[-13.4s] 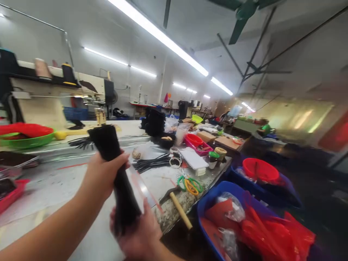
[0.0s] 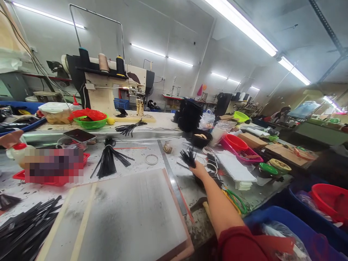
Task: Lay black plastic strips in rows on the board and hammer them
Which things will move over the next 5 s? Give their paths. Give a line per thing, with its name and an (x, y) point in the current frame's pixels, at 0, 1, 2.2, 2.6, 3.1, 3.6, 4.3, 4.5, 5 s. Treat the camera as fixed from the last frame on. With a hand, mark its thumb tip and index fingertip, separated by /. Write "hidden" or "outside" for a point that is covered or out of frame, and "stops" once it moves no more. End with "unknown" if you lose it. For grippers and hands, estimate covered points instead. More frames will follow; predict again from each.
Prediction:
small handful of black plastic strips: (190, 159) (156, 205) (109, 260) outside outside outside outside (129, 254) outside
right hand: (187, 169)/(187, 166) (151, 210)/(157, 213) outside outside outside outside outside outside outside

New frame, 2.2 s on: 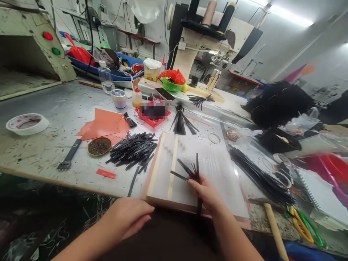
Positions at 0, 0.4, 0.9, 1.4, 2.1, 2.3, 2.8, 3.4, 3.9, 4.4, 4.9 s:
small handful of black plastic strips: (197, 180) (186, 183) (172, 191) (170, 189) (185, 191) (208, 185) (170, 185) (172, 187) (183, 187) (182, 188) (200, 171)
left hand: (146, 217)/(155, 215) (140, 218)/(148, 214) (145, 222)/(142, 224) (146, 220)/(140, 221) (152, 207)/(168, 196) (149, 204)/(172, 196) (143, 216)/(154, 204) (143, 216)/(155, 204) (145, 213)/(151, 205) (162, 207)/(168, 198) (166, 209)/(176, 200)
right hand: (186, 180)/(188, 179) (177, 185)/(180, 190) (165, 194)/(173, 202) (166, 194)/(174, 202) (183, 195)/(190, 202) (203, 186)/(206, 195) (165, 192)/(167, 194) (168, 193)/(172, 199) (176, 191)/(184, 198) (177, 193)/(186, 198) (196, 173)/(194, 177)

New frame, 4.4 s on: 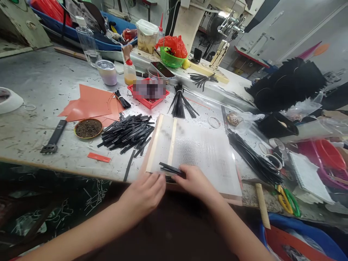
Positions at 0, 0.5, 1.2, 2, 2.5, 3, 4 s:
small handful of black plastic strips: (178, 172) (198, 154) (165, 167) (179, 168) (180, 170) (198, 166) (167, 165)
left hand: (158, 189)/(164, 181) (163, 192)/(172, 183) (147, 193)/(155, 183) (146, 193)/(154, 183) (151, 189)/(156, 181) (163, 189)/(169, 183) (158, 191)/(164, 182)
right hand: (173, 176)/(183, 181) (194, 157)/(192, 161) (161, 172)/(160, 174) (174, 172)/(176, 175) (177, 173)/(181, 178) (188, 166)/(191, 170) (168, 170)/(167, 168)

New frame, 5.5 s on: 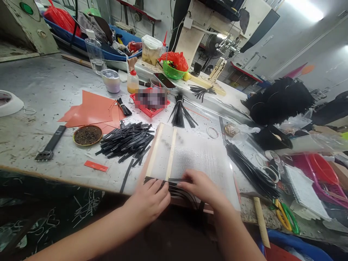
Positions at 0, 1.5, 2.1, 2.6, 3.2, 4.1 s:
small handful of black plastic strips: (182, 181) (173, 181) (189, 183) (162, 172) (155, 175) (179, 179)
left hand: (164, 199)/(169, 193) (151, 199)/(154, 190) (165, 199)/(168, 189) (156, 196)/(159, 187) (148, 196)/(154, 187) (167, 191)/(171, 185)
right hand: (181, 183)/(186, 185) (174, 180)/(177, 186) (192, 184)/(197, 187) (165, 172)/(163, 172) (156, 174)/(155, 176) (176, 176)/(179, 179)

